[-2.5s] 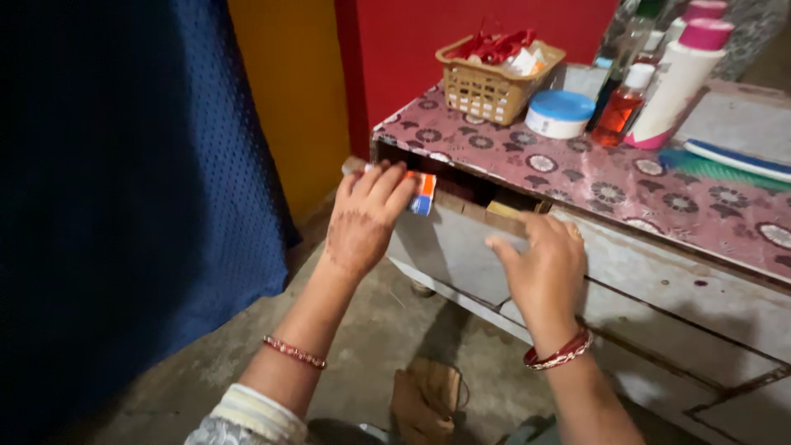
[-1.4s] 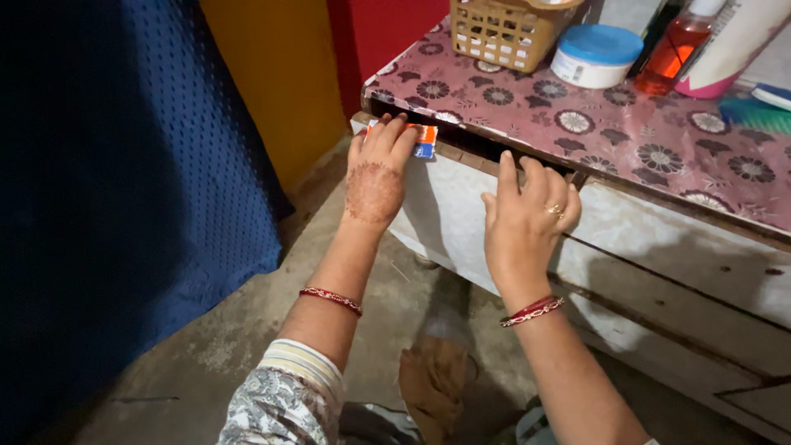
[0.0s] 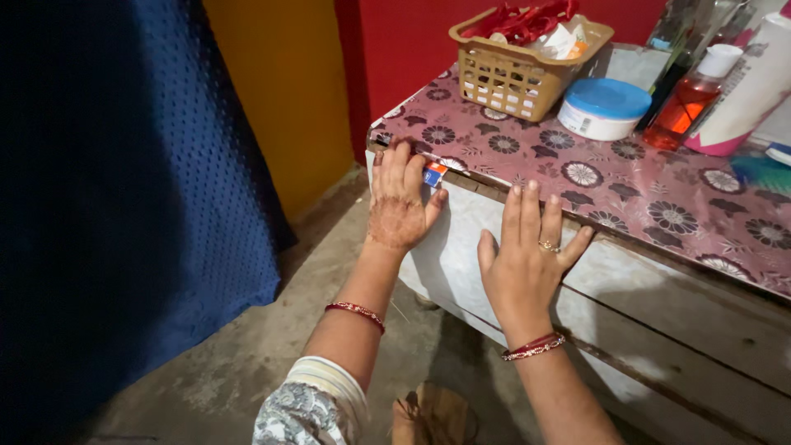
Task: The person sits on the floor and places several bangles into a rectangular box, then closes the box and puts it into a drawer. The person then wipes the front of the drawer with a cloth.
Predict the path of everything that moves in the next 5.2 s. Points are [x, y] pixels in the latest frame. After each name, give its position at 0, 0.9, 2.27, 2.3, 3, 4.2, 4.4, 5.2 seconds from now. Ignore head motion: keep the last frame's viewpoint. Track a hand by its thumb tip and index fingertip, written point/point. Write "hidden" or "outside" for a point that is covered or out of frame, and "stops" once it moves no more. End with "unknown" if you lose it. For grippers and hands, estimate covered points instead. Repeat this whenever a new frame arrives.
white cabinet door: [460, 247] [459, 239] [472, 237] [470, 234] [468, 236] [453, 240] stops
tan cloth: [433, 418] [433, 418] [433, 418] [433, 418] [433, 418] [435, 434] [432, 439] [509, 252]
left hand: [446, 190]/[421, 154] [448, 201]/[370, 161] [433, 218]/[378, 181] [432, 208]/[374, 170] [452, 199]/[411, 146] outside/[404, 423] outside [405, 377]/[388, 338]
right hand: [485, 234]/[517, 190] [481, 237]/[513, 198] [471, 312]/[489, 273] [473, 307]/[493, 269] [487, 263]/[526, 214] outside/[473, 401] outside/[449, 406] [515, 251]/[525, 209]

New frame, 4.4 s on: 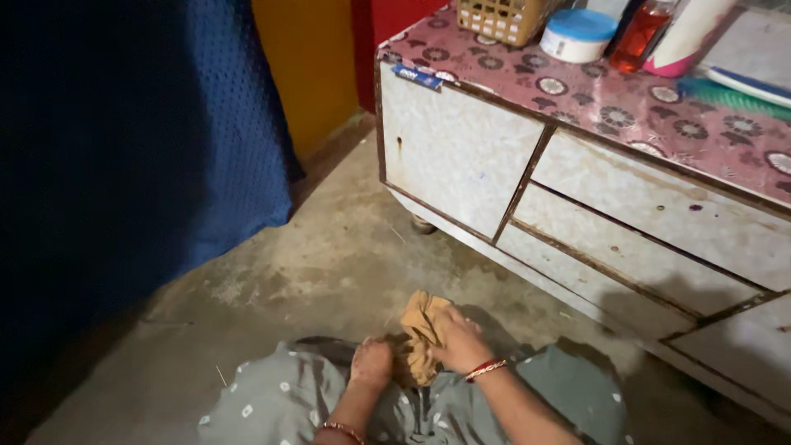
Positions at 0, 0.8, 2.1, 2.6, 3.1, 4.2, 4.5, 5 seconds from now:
tan cloth: [421, 331] [475, 146] [456, 132] [460, 139] [452, 125] [415, 200] [452, 180] [483, 163]
left hand: [397, 354]/[388, 344] [401, 262]/[388, 232] [482, 168]/[464, 129] [471, 180]/[459, 141] [465, 169]/[454, 126] [399, 177]/[372, 173] [475, 213]/[458, 178] [498, 191]/[497, 152]
right hand: [429, 352]/[437, 302] [494, 149]/[503, 112] [496, 132]/[515, 93] [493, 134]/[513, 92] [489, 137]/[512, 95] [491, 136]/[519, 101] [492, 136]/[515, 96] [509, 140]/[518, 96]

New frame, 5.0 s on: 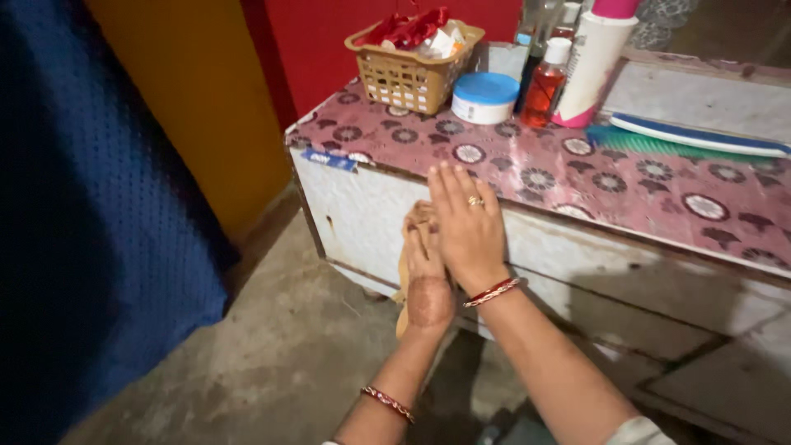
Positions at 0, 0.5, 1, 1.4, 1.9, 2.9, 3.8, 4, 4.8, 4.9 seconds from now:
tan cloth: [413, 247] [459, 246] [354, 285] [312, 300] [296, 262] [293, 195] [427, 306] [438, 352] [437, 249] [434, 253]
left hand: [440, 259]/[430, 221] [461, 264]/[454, 224] [363, 294]/[354, 262] [320, 320]/[316, 289] [308, 273]/[299, 243] [332, 201]/[298, 173] [451, 319]/[417, 293] [424, 307]/[428, 294] [371, 298]/[389, 290] [371, 304]/[387, 294]
right hand: [438, 211]/[438, 167] [501, 228]/[519, 190] [347, 237]/[322, 205] [334, 201]/[305, 172] [348, 212]/[330, 180] [368, 194]/[370, 157] [374, 198]/[372, 159] [367, 218]/[364, 171] [445, 269]/[436, 242] [445, 281]/[435, 257]

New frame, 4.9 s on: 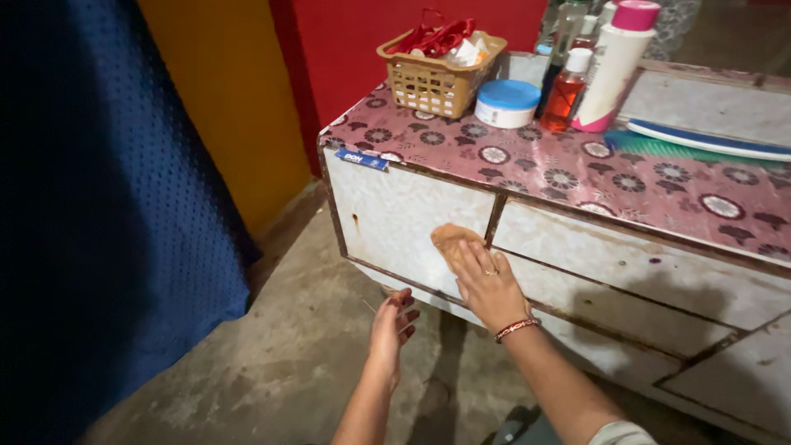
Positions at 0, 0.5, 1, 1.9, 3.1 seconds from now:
tan cloth: [457, 250] [445, 205] [405, 262] [359, 251] [368, 411]
left hand: [394, 299]/[408, 291] [422, 270]/[396, 240] [395, 255]/[396, 250] [350, 283]/[345, 280] [477, 374]/[464, 317]
right hand: [464, 279]/[455, 256] [451, 238]/[444, 215] [430, 286]/[422, 267] [385, 275]/[365, 256] [519, 350]/[570, 318]

